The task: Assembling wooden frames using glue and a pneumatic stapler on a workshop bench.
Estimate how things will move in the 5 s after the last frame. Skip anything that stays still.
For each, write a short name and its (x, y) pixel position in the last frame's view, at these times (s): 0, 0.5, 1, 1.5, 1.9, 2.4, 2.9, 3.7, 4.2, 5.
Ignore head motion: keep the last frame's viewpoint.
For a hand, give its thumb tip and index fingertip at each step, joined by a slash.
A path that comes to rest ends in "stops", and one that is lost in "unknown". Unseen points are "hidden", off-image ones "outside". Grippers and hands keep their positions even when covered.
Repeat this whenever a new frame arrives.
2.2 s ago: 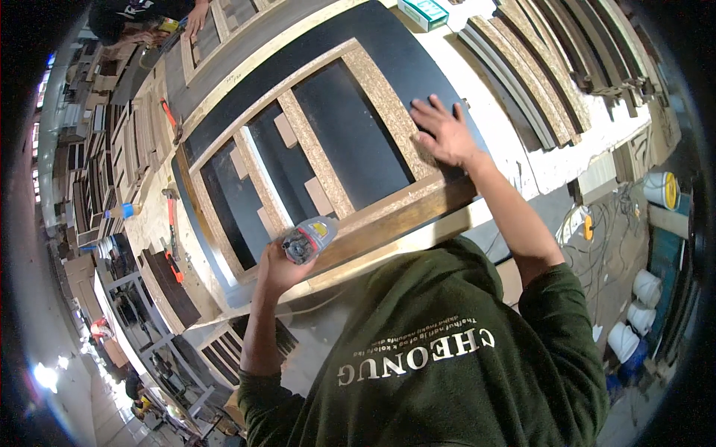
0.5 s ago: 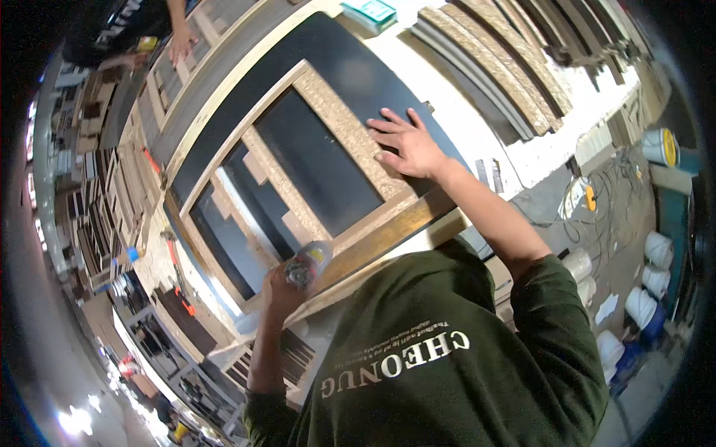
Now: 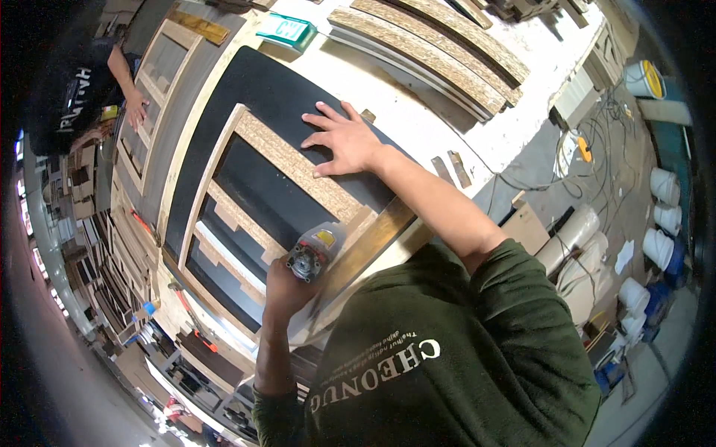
gray and red pneumatic stapler: (314, 251) (316, 252) (318, 248) (325, 240) (318, 272) (215, 352) (172, 300) (180, 280) (177, 279) (170, 257)
left hand: (323, 271)/(311, 255) (326, 270)/(315, 251) (326, 265)/(317, 250) (333, 253)/(324, 244) (322, 288)/(306, 275) (223, 354)/(217, 353) (178, 306)/(176, 301) (184, 288)/(182, 285) (181, 287)/(179, 282) (177, 269)/(173, 259)

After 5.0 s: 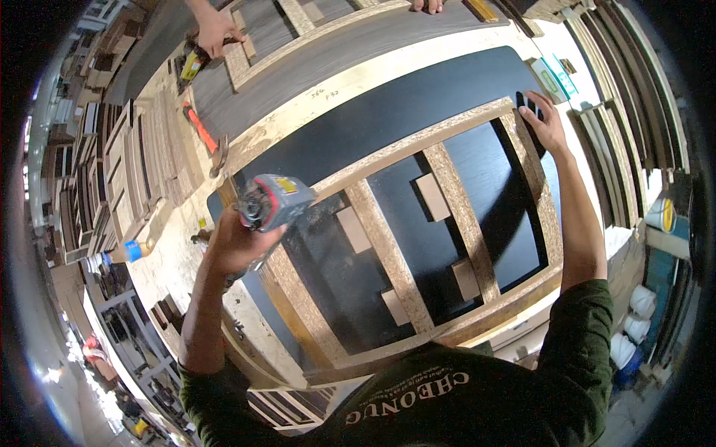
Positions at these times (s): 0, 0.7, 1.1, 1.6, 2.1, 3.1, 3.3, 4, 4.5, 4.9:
gray and red pneumatic stapler: (273, 203) (308, 194) (317, 187) (319, 183) (346, 193) (365, 156) (365, 155) (386, 147) (439, 113) (458, 103)
left hand: (281, 230)/(275, 209) (311, 215)/(306, 199) (320, 211)/(315, 198) (324, 205)/(314, 192) (359, 223)/(342, 202) (373, 182)/(360, 163) (375, 181)/(363, 160) (391, 170)/(380, 150) (446, 140)/(428, 114) (463, 124)/(449, 104)
right hand: (520, 106)/(526, 91) (497, 98)/(497, 95) (497, 98)/(498, 93) (493, 98)/(494, 94) (498, 107)/(493, 92) (503, 109)/(494, 97) (503, 109)/(493, 97) (503, 110)/(492, 98) (502, 123)/(489, 99) (502, 137)/(483, 99)

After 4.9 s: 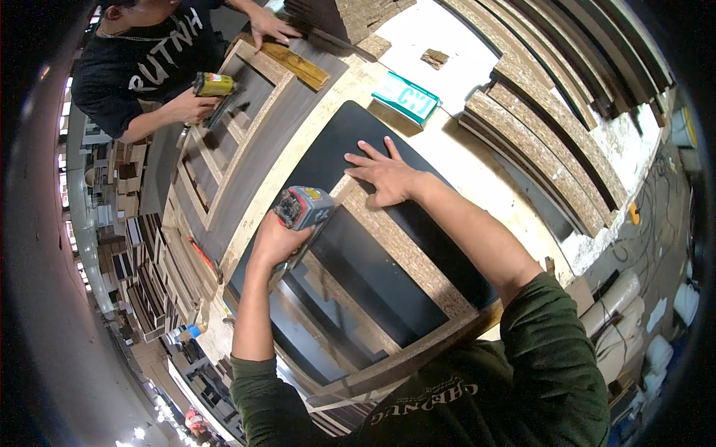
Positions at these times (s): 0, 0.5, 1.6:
gray and red pneumatic stapler: (304, 210) (309, 204) (262, 350)
left hand: (310, 228)/(301, 214) (316, 223)/(306, 210) (271, 358)/(265, 355)
right hand: (373, 204)/(351, 171) (373, 206)/(349, 171) (383, 238)/(376, 178)

